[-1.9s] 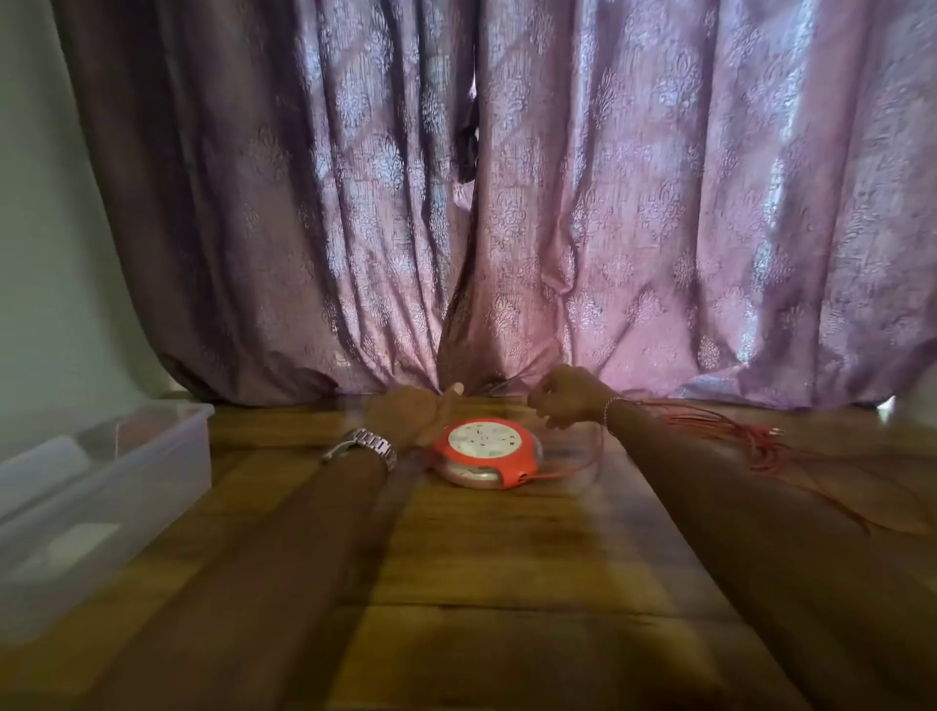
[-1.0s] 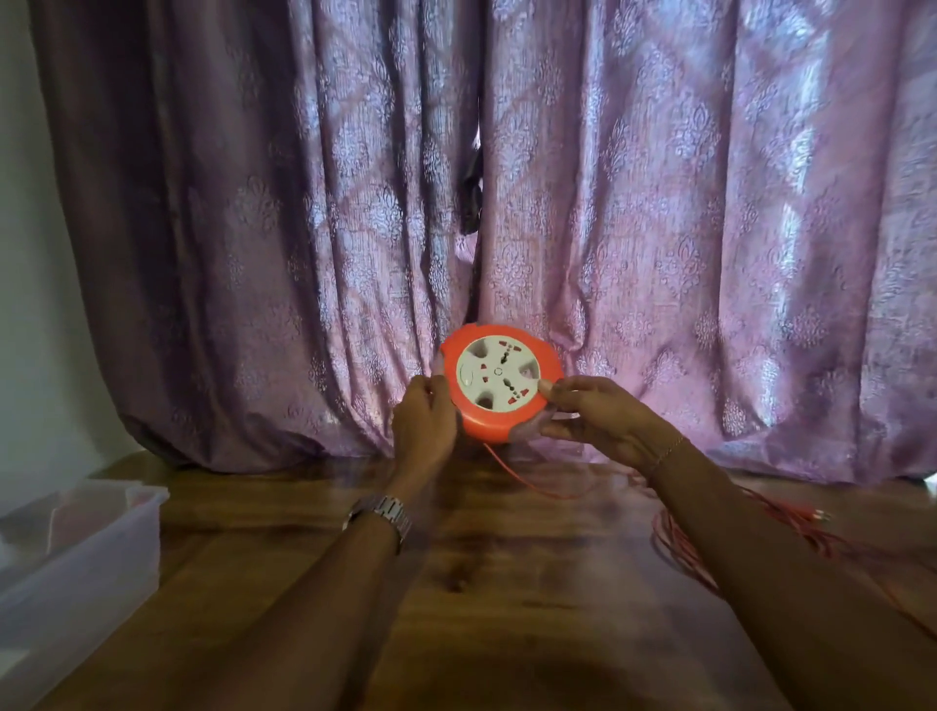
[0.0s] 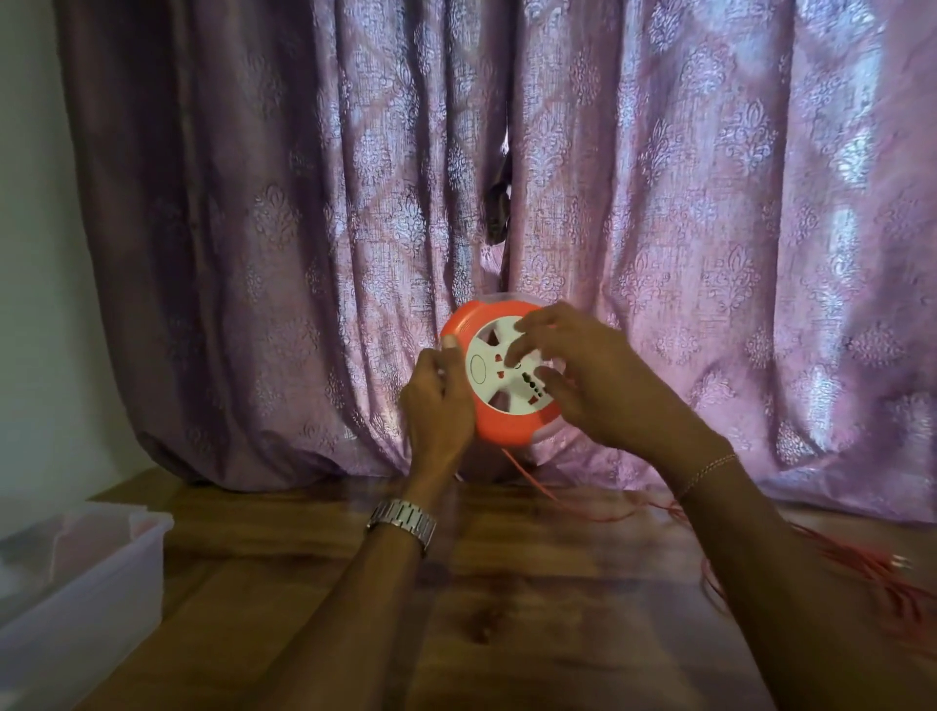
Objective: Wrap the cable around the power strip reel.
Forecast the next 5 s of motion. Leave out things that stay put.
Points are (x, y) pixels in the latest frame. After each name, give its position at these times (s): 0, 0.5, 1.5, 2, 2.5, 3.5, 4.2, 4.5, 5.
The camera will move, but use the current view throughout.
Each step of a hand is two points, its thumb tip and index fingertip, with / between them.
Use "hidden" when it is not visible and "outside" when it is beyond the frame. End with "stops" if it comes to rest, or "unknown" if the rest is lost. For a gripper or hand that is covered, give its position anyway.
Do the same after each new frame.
orange and white power strip reel: (507, 368) (524, 379) stops
orange power cable with plug: (813, 550) (803, 542) (806, 550) (796, 544) (801, 547) (797, 551) (790, 547) (697, 584) (697, 586)
left hand: (447, 336)/(460, 375) (464, 337)/(469, 374) (462, 330)/(469, 364) (471, 331)/(473, 366) (457, 330)/(468, 363) (461, 330)/(469, 366) stops
right hand: (532, 371)/(512, 360) (541, 410)/(498, 399) (552, 429)/(497, 392) (506, 379)/(538, 331) (542, 421)/(497, 388) (550, 401)/(510, 376) (501, 388)/(536, 333) (520, 381)/(540, 349) (552, 407)/(495, 384)

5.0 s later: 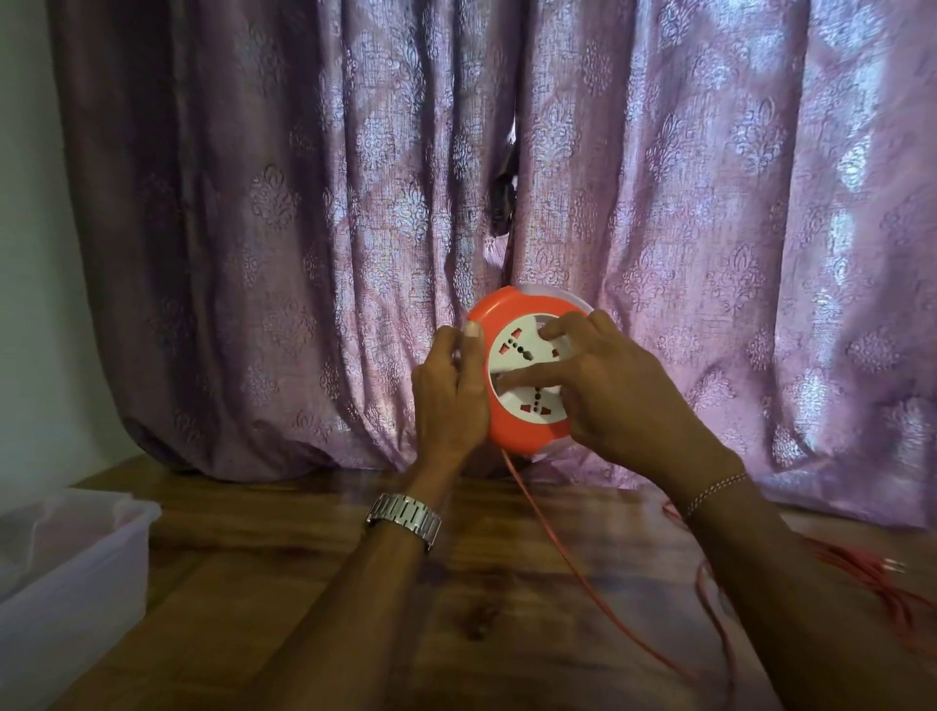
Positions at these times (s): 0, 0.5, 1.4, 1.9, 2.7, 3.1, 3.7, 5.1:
orange power cable with plug: (703, 586) (673, 568) (693, 582) (721, 577) (702, 608) (721, 583) (702, 582) (691, 592)
right hand: (557, 402)/(499, 377) (522, 359)/(544, 310) (525, 377)/(543, 312) (580, 389)/(525, 378) (515, 369)/(548, 312) (578, 393)/(516, 379) (522, 379)/(538, 314) (524, 372)/(540, 313)

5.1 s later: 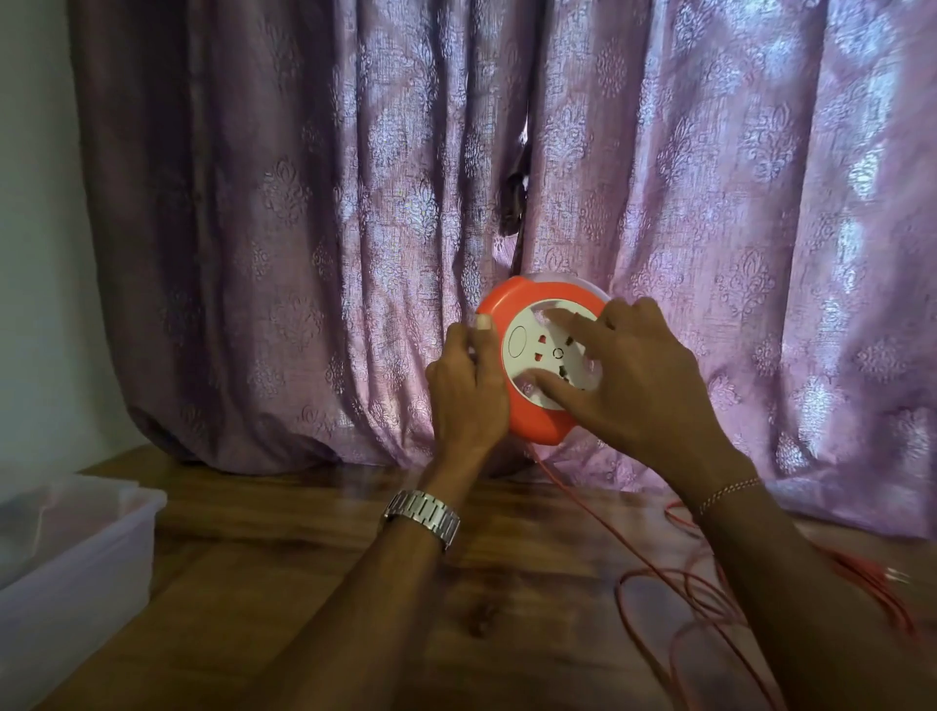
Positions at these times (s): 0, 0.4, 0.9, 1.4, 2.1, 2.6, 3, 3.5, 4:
orange power cable with plug: (695, 594) (702, 593) (677, 587) (693, 582) (688, 585) (689, 579) (692, 578) (689, 581) (708, 574)
right hand: (532, 371)/(550, 313) (588, 411)/(523, 384) (567, 390)/(526, 340) (571, 358)/(557, 341) (562, 391)/(522, 342) (544, 371)/(556, 325) (594, 399)/(529, 386) (535, 380)/(547, 317) (595, 389)/(542, 384)

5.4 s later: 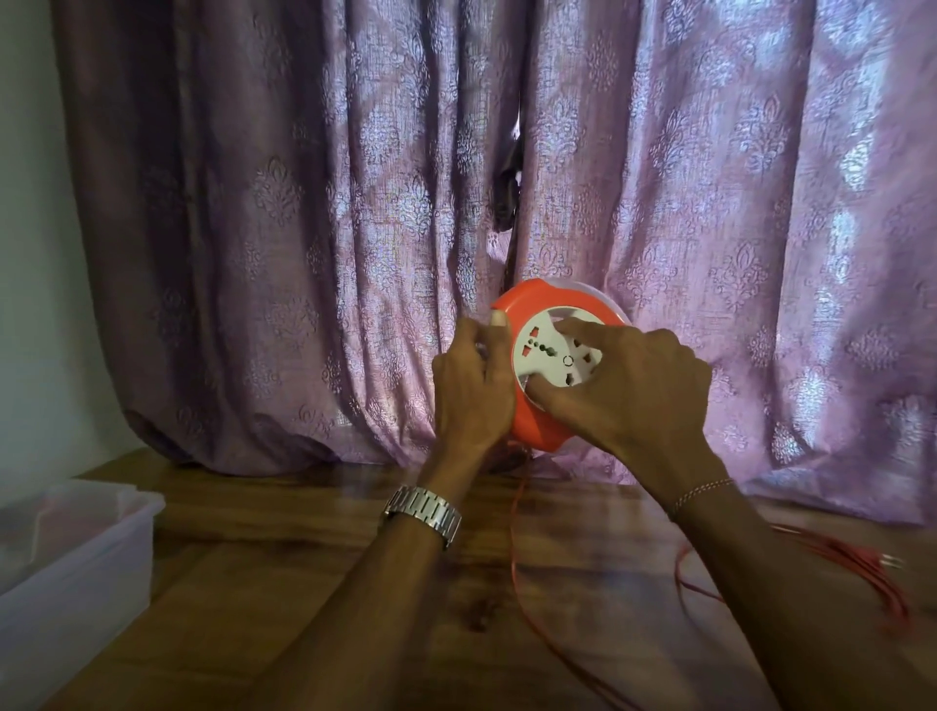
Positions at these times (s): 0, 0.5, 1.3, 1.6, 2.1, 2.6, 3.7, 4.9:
orange and white power strip reel: (559, 364) (528, 340) (513, 333) (508, 329) (503, 327) (483, 326) (555, 361) (552, 355)
orange power cable with plug: (681, 572) (711, 561) (698, 560) (598, 548) (642, 564) (684, 579) (684, 568) (660, 569)
left hand: (497, 314)/(498, 350) (451, 302)/(465, 341) (433, 297)/(452, 335) (426, 295)/(447, 333) (423, 294)/(443, 329) (409, 298)/(429, 333) (497, 308)/(497, 349) (488, 305)/(491, 351)
right hand: (527, 375)/(557, 314) (564, 422)/(575, 436) (536, 454)/(526, 445) (523, 531)/(543, 518) (525, 454)/(562, 462) (558, 484)/(565, 479) (554, 387)/(530, 330) (527, 355)/(565, 307)

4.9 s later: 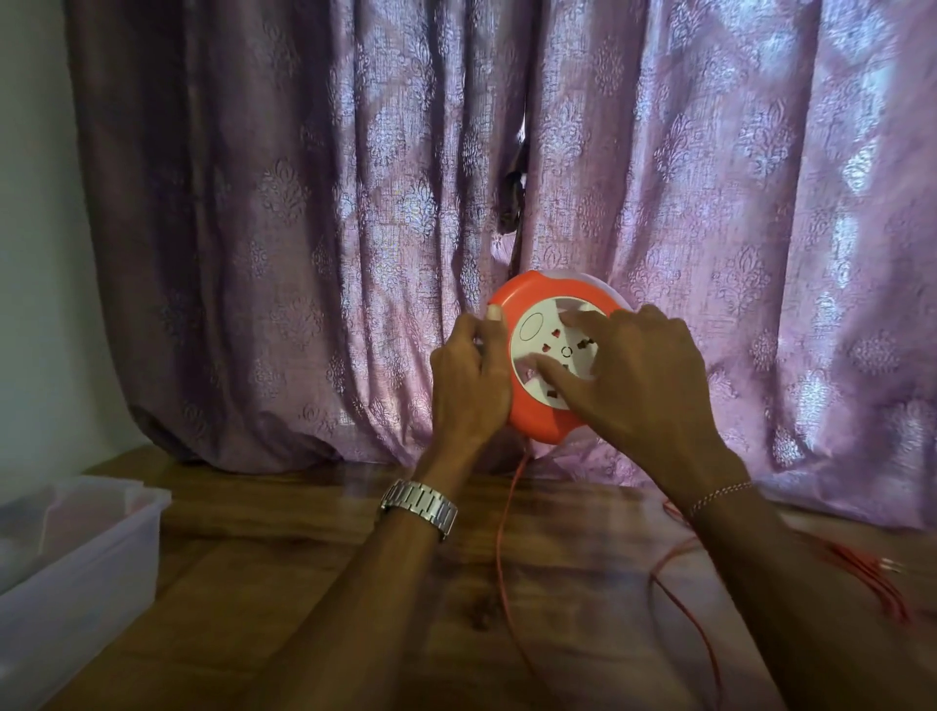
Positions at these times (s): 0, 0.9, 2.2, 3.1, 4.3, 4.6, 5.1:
orange power cable with plug: (662, 569) (658, 565) (673, 546) (695, 524) (700, 560) (723, 563) (716, 566)
left hand: (493, 307)/(495, 352) (496, 308)/(497, 352) (483, 303)/(490, 346) (493, 308)/(496, 351) (485, 302)/(492, 344) (474, 301)/(485, 337) (484, 302)/(490, 345)
right hand: (532, 356)/(569, 309) (527, 363)/(565, 311) (534, 356)/(567, 310) (534, 354)/(574, 315) (537, 345)/(571, 302) (580, 384)/(527, 357) (552, 381)/(529, 318)

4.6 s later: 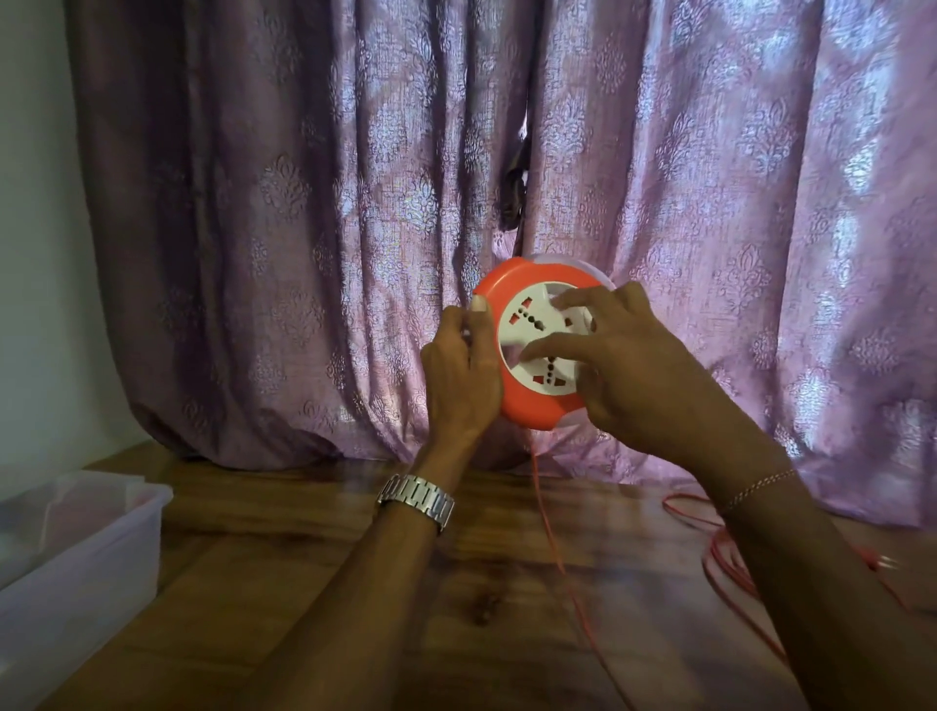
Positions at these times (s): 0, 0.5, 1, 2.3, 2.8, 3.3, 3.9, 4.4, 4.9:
orange power cable with plug: (723, 560) (716, 563) (716, 553) (700, 541) (683, 516) (719, 543) (682, 526) (717, 541) (713, 546)
right hand: (581, 381)/(528, 354) (554, 378)/(530, 315) (575, 364)/(538, 338) (585, 392)/(523, 367) (529, 353)/(566, 299) (582, 383)/(527, 355) (532, 365)/(551, 304) (578, 374)/(533, 343) (545, 374)/(538, 312)

